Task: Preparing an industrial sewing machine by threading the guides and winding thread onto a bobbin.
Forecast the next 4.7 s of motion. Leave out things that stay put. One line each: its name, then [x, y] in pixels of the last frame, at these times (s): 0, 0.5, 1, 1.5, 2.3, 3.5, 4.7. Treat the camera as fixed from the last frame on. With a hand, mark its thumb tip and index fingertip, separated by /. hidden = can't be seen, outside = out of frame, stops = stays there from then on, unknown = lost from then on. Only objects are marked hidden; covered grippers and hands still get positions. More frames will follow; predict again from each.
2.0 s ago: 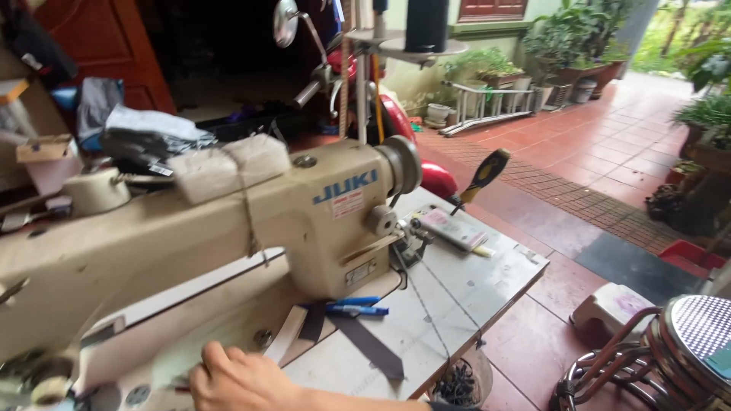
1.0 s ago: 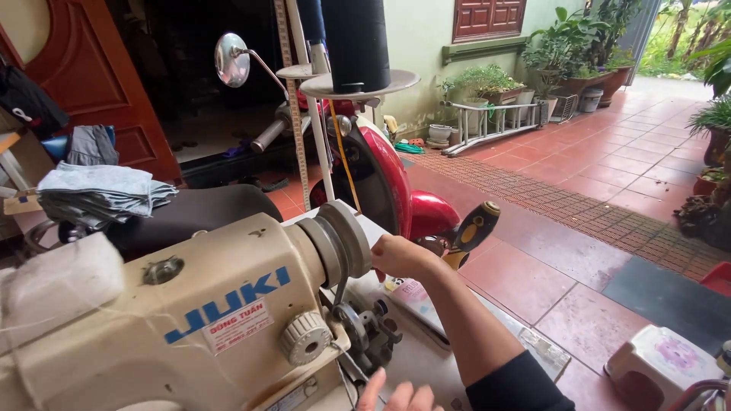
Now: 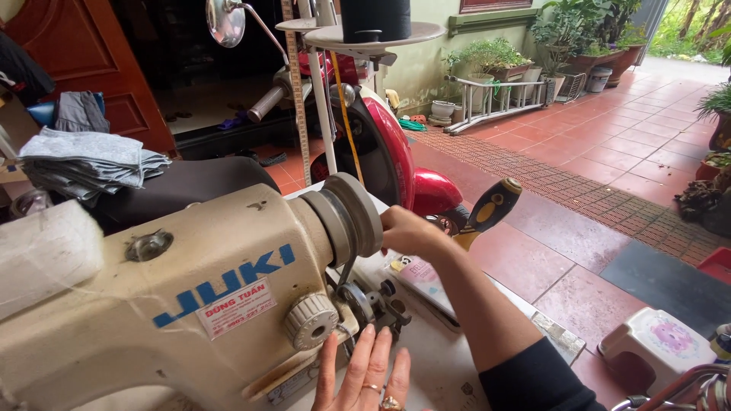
right hand: [367, 244]/[373, 250] outside [393, 324]/[374, 318] [364, 280]/[392, 288] [363, 271]/[400, 280] [401, 255]/[409, 297] unknown

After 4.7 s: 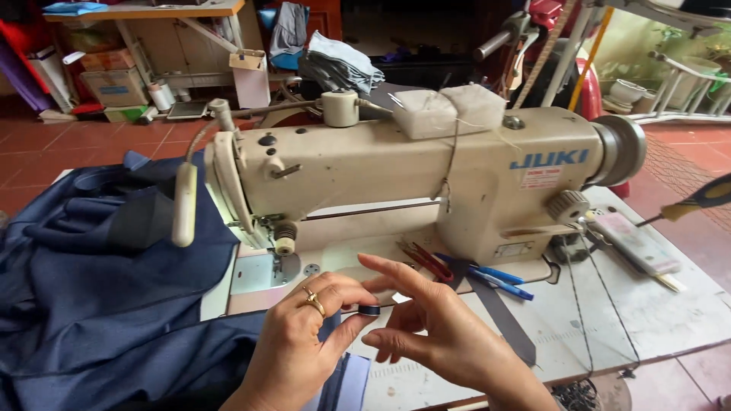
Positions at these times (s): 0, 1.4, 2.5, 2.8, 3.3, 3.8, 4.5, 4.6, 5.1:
bobbin with dark blue thread: [368, 309] [381, 301] [315, 308] [299, 310] [327, 309] [360, 308] [458, 276] [457, 276] [370, 317]
metal bobbin case: hidden [406, 267] [406, 267] [406, 267] [406, 267] [406, 267] [408, 266] [403, 270] [362, 302]
left hand: [372, 313]/[373, 302] [377, 306]/[383, 295] [298, 317]/[309, 307] [301, 316]/[306, 291] [318, 323]/[343, 296] [364, 319]/[364, 292] [419, 270]/[419, 258] [418, 267]/[419, 258] [356, 312]/[365, 287]
right hand: [367, 341]/[359, 261] [384, 309]/[377, 289] [358, 328]/[353, 328] [390, 318]/[376, 295] [344, 323]/[336, 274] [375, 325]/[373, 305] [460, 284]/[465, 279] [457, 286]/[461, 281] [372, 325]/[379, 313]

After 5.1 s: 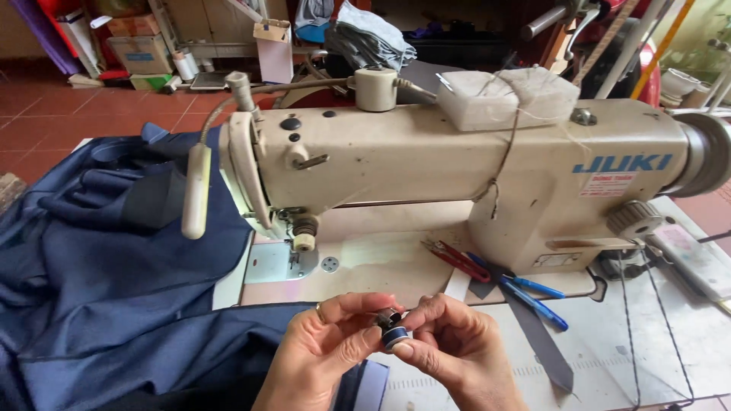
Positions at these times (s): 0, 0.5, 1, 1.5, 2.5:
metal bobbin case: [387, 319] [355, 333] [335, 338] [337, 349] [358, 336]
left hand: [381, 332]/[391, 302] [338, 356]/[346, 318] [336, 353]/[340, 320] [339, 362]/[346, 306] [365, 363]/[356, 316]
right hand: [397, 347]/[406, 332] [354, 346]/[369, 339] [364, 327]/[368, 336] [340, 329]/[357, 340] [346, 307]/[359, 322]

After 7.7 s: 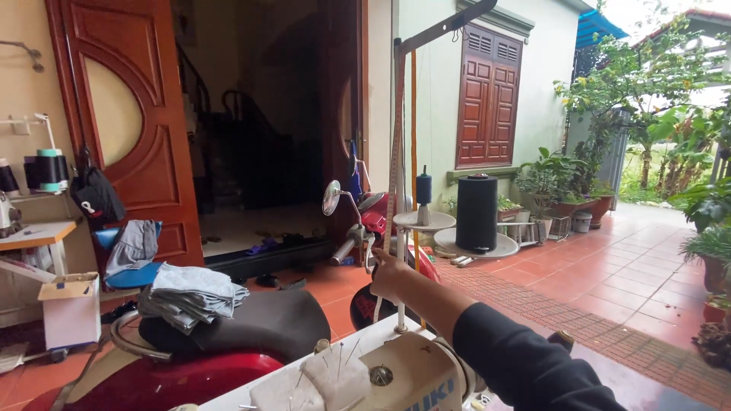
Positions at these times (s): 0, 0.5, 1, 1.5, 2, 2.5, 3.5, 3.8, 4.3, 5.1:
dark sewing thread strand: hidden hidden hidden [294, 237] [67, 212] outside outside outside outside outside
right hand: [386, 287]/[383, 292] [382, 303]/[386, 302] [380, 299]/[384, 298] [288, 223]/[292, 229] [60, 160]/[72, 163] [207, 250]/[195, 220] outside outside outside outside

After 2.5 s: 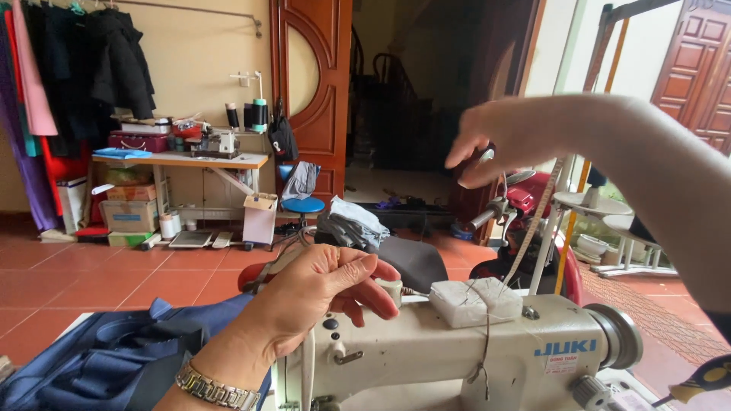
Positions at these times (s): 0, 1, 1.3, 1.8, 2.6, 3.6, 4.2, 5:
dark sewing thread strand: [394, 274] [362, 325] [358, 329] [359, 341] [357, 351] [348, 366] [343, 360] [346, 372]
left hand: [376, 254]/[396, 283] [351, 362]/[401, 384] [371, 401]/[393, 396] [364, 383]/[373, 367] [363, 361]/[374, 364] [351, 379]/[364, 380] [339, 376]/[352, 363] [338, 383]/[354, 388]
right hand: [461, 179]/[449, 160] [365, 324]/[363, 325] [360, 324]/[359, 324] [361, 331]/[355, 332] [352, 342]/[352, 347] [342, 362]/[346, 366] [343, 345]/[349, 348] [340, 341]/[330, 344]

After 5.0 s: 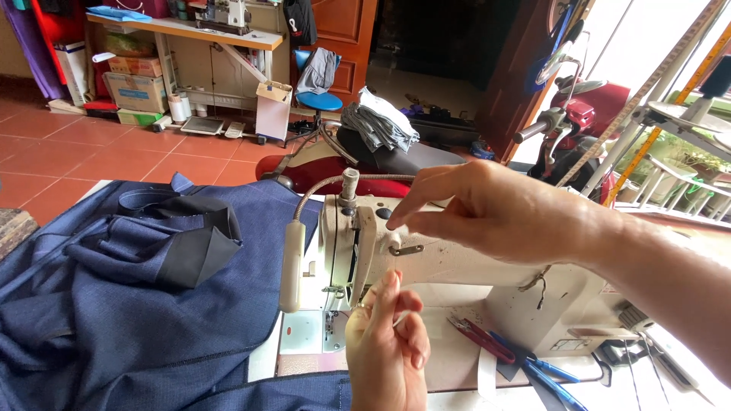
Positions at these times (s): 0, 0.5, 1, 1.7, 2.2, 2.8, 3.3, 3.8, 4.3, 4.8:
dark sewing thread strand: [395, 265] [397, 326] [461, 307] [553, 280] hidden hidden hidden [474, 262] [467, 279] [348, 343]
left hand: [387, 275]/[402, 281] [391, 330]/[396, 335] [421, 310]/[430, 299] [548, 272]/[532, 267] [462, 269]/[466, 249] [380, 247]/[394, 263] [396, 256]/[398, 266] [470, 266]/[427, 288] [476, 267]/[444, 286] [353, 364]/[338, 358]
right hand: [410, 230]/[394, 233] [413, 326]/[396, 306] outside/[452, 402] [455, 401]/[471, 401] [427, 403]/outside [372, 368]/[360, 383] outside [529, 285]/[537, 285] [438, 303]/[433, 309] [395, 314]/[394, 323]

